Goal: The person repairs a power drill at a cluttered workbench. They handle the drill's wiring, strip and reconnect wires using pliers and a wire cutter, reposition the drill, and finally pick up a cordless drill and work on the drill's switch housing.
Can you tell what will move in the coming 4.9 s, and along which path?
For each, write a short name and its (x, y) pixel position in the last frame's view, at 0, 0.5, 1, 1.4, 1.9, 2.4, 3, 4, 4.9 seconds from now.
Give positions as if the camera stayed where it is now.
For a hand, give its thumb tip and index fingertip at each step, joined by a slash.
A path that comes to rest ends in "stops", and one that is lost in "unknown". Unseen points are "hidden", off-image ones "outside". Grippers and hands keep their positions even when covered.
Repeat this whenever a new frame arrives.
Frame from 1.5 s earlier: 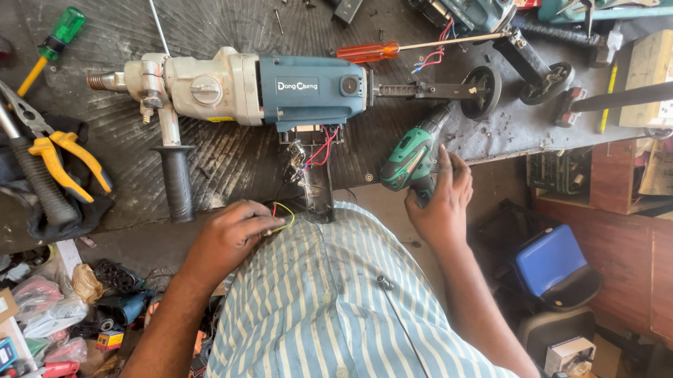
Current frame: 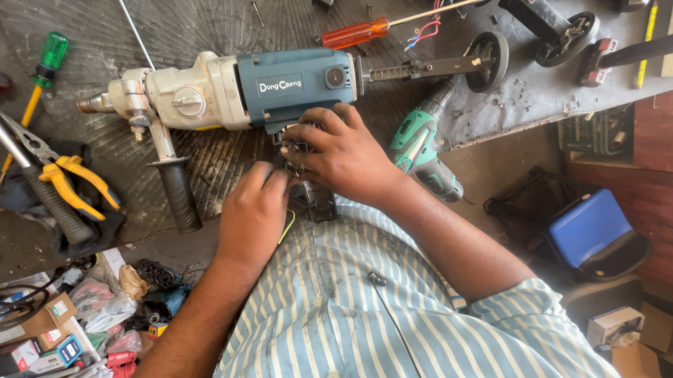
small black trigger switch with red leads: (294, 161) (295, 162) (295, 161) (295, 162) (312, 176) (322, 177) (315, 185) stops
cord end with yellow-green and red wires: (288, 222) (293, 218) (288, 212) (288, 211) (308, 213) (305, 222) (308, 226) (303, 227) (307, 222)
left hand: (286, 187)/(286, 177) (293, 180)/(279, 170) (289, 187)/(276, 180) (281, 186)/(276, 181) (306, 195)/(303, 192) (309, 183)/(306, 179) (305, 193)/(306, 199) (302, 192)/(294, 197) (306, 187)/(298, 196)
right hand: (302, 184)/(286, 154) (301, 179)/(285, 154) (301, 174)/(287, 156) (311, 189)/(311, 155) (329, 190)/(324, 173) (331, 194)/(331, 165) (319, 201)/(323, 171) (317, 202)/(327, 183) (418, 179)/(427, 150)

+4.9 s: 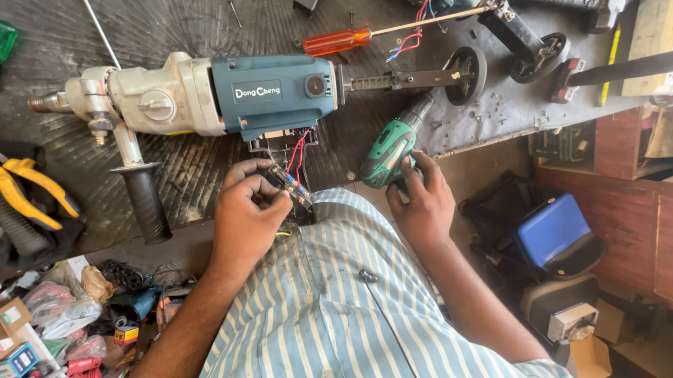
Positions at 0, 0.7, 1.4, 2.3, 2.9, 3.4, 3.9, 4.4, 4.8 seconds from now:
green cordless drill: (392, 152) (471, 223) (438, 227) (388, 225) (355, 232) (346, 244) (427, 214) (472, 201) (450, 218)
small black trigger switch with red leads: (289, 187) (295, 182) (291, 178) (296, 182) (296, 181) (294, 182) (297, 181) (301, 178) hidden
cord end with yellow-green and red wires: (284, 230) (286, 226) (288, 225) (289, 227) (289, 227) (291, 225) (290, 225) (299, 230) (291, 218)
left hand: (284, 194)/(275, 203) (291, 188)/(279, 194) (293, 190)/(282, 197) (293, 192)/(284, 198) (294, 196)/(286, 201) (293, 197)/(285, 203) (294, 195)/(288, 194) (305, 200)/(298, 191) (291, 199)/(290, 186)
right hand: (396, 187)/(404, 159) (446, 250)/(457, 188) (453, 262)/(418, 215) (424, 264)/(392, 218) (385, 266)/(332, 192) (385, 276)/(329, 205) (438, 256)/(406, 204) (466, 238)/(449, 185) (443, 249)/(427, 187)

